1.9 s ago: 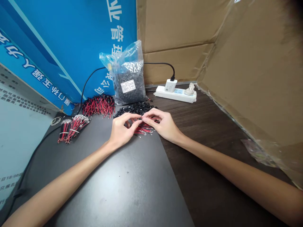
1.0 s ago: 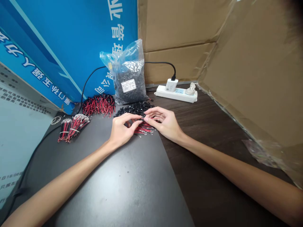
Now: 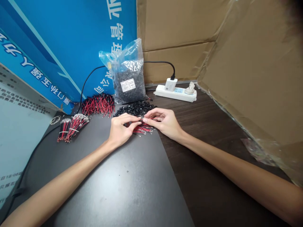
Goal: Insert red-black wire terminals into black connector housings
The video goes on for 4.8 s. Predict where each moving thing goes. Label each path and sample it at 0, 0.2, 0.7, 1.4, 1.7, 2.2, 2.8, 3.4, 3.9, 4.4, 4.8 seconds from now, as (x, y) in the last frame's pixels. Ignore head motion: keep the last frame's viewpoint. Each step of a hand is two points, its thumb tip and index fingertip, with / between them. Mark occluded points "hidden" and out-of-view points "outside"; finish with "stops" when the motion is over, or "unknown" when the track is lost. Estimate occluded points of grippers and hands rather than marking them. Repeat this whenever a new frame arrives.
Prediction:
small black connector housing: (142, 119) (141, 119) (142, 117) (139, 114) (136, 113) (135, 113) (132, 111) stops
red-black wire lead: hidden hidden (145, 118) (142, 116) (140, 115) (140, 115) (137, 113) (139, 111) stops
left hand: (140, 122)/(143, 121) (140, 121)/(143, 121) (140, 120)/(142, 118) (136, 116)/(139, 115) (133, 115)/(137, 113) (133, 115)/(136, 112) (130, 113)/(132, 110) stops
right hand: (142, 121)/(145, 118) (142, 121)/(145, 120) (142, 120)/(144, 118) (144, 117)/(145, 117) (145, 116)/(145, 113) (145, 114)/(147, 113) (150, 108)/(150, 111) (146, 111)/(149, 116) (149, 109)/(149, 114) (144, 114)/(147, 116) (145, 113)/(148, 116)

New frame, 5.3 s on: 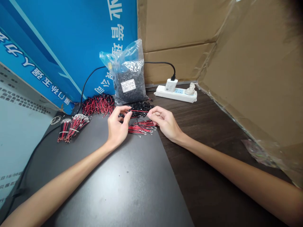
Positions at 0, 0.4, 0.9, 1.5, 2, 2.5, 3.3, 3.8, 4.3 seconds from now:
small black connector housing: (131, 110) (131, 110) (130, 110) (103, 96) hidden hidden hidden hidden hidden
red-black wire lead: (139, 112) (140, 111) (136, 114) (106, 104) hidden hidden hidden hidden hidden
small black connector housing: hidden hidden hidden hidden hidden hidden hidden (134, 108) (137, 114)
black wire with metal terminal: hidden hidden hidden hidden hidden (140, 124) (140, 124) (141, 123) (147, 114)
left hand: (131, 112)/(131, 109) (131, 112)/(132, 109) (129, 112)/(131, 109) (104, 97)/(102, 91) (104, 102)/(103, 97) (109, 102)/(113, 98) (127, 115)/(127, 117) (132, 110)/(137, 108) (135, 116)/(137, 111)
right hand: (146, 114)/(150, 118) (146, 113)/(149, 117) (153, 107)/(152, 114) (152, 106)/(151, 116) (151, 108)/(149, 118) (146, 116)/(146, 121) (145, 120)/(143, 121) (146, 119)/(145, 123) (150, 111)/(146, 115)

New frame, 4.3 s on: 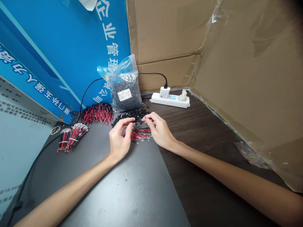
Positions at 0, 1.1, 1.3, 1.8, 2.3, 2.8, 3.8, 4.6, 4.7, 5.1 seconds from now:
small black connector housing: (134, 122) (137, 125) stops
left hand: (132, 124)/(134, 120) (138, 127)/(134, 121) (138, 127)/(134, 121) (138, 127)/(134, 122) (138, 127)/(135, 122) (139, 128)/(136, 124) stops
right hand: (146, 118)/(143, 122) (140, 126)/(143, 120) (140, 125)/(143, 120) (140, 125)/(143, 121) (139, 126)/(143, 122) (140, 126)/(142, 121) (140, 126)/(141, 130) stops

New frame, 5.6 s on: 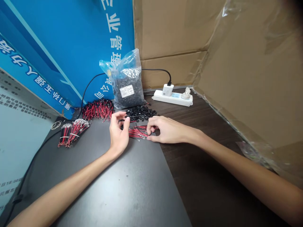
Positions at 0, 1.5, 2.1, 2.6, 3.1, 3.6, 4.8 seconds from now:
small black connector housing: (126, 116) (139, 123) stops
red wire with metal terminal: (144, 134) (145, 127) (145, 125) (146, 125) (146, 125) (147, 123) (150, 124)
left hand: (128, 118)/(126, 114) (138, 126)/(137, 123) stops
right hand: (150, 137)/(151, 135) (141, 126)/(142, 125) (142, 127)/(143, 125) (142, 128)/(144, 125) (143, 127)/(145, 126) (144, 126)/(144, 121) (142, 125)/(146, 120)

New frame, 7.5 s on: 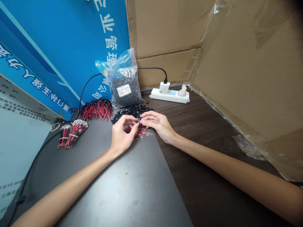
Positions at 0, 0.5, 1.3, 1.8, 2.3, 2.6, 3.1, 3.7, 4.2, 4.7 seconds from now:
small black connector housing: (138, 121) (138, 121) (139, 122) (139, 122) (135, 119) (131, 118) (131, 121) (128, 122) (128, 121) (126, 120)
black wire with metal terminal: hidden hidden hidden hidden (139, 122) (136, 121) (135, 125) (134, 124) stops
red wire with metal terminal: (147, 122) (147, 122) (146, 122) (146, 122) (140, 121) (137, 121) (137, 126) (135, 126) (135, 124) (134, 123)
left hand: (138, 124)/(136, 120) (138, 124)/(136, 121) (139, 125)/(137, 123) (139, 125)/(137, 124) (135, 121)/(133, 118) (132, 120)/(128, 117) (130, 125)/(131, 121) (128, 125)/(130, 122) (127, 124)/(128, 121) (127, 123)/(126, 118)
right hand: (141, 122)/(141, 117) (139, 123)/(141, 117) (139, 123)/(140, 118) (139, 123)/(139, 117) (139, 122)/(139, 117) (139, 121)/(138, 119) (139, 126)/(137, 124) (139, 127)/(137, 125) (142, 124)/(139, 120) (142, 123)/(140, 116)

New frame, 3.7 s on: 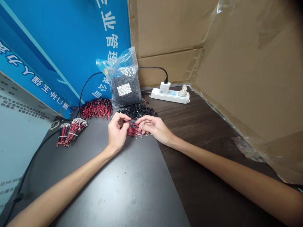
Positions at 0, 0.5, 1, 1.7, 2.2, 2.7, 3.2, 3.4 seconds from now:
red wire with metal terminal: (135, 125) (135, 123) (134, 123) (133, 119) stops
left hand: (128, 124)/(130, 121) (127, 123)/(128, 120) (127, 122)/(126, 117) stops
right hand: (139, 127)/(137, 125) (142, 123)/(139, 119) (142, 123)/(140, 116) (138, 128)/(137, 120) (139, 127)/(139, 114) (142, 124)/(141, 116) (138, 130)/(139, 119) (137, 129)/(139, 119)

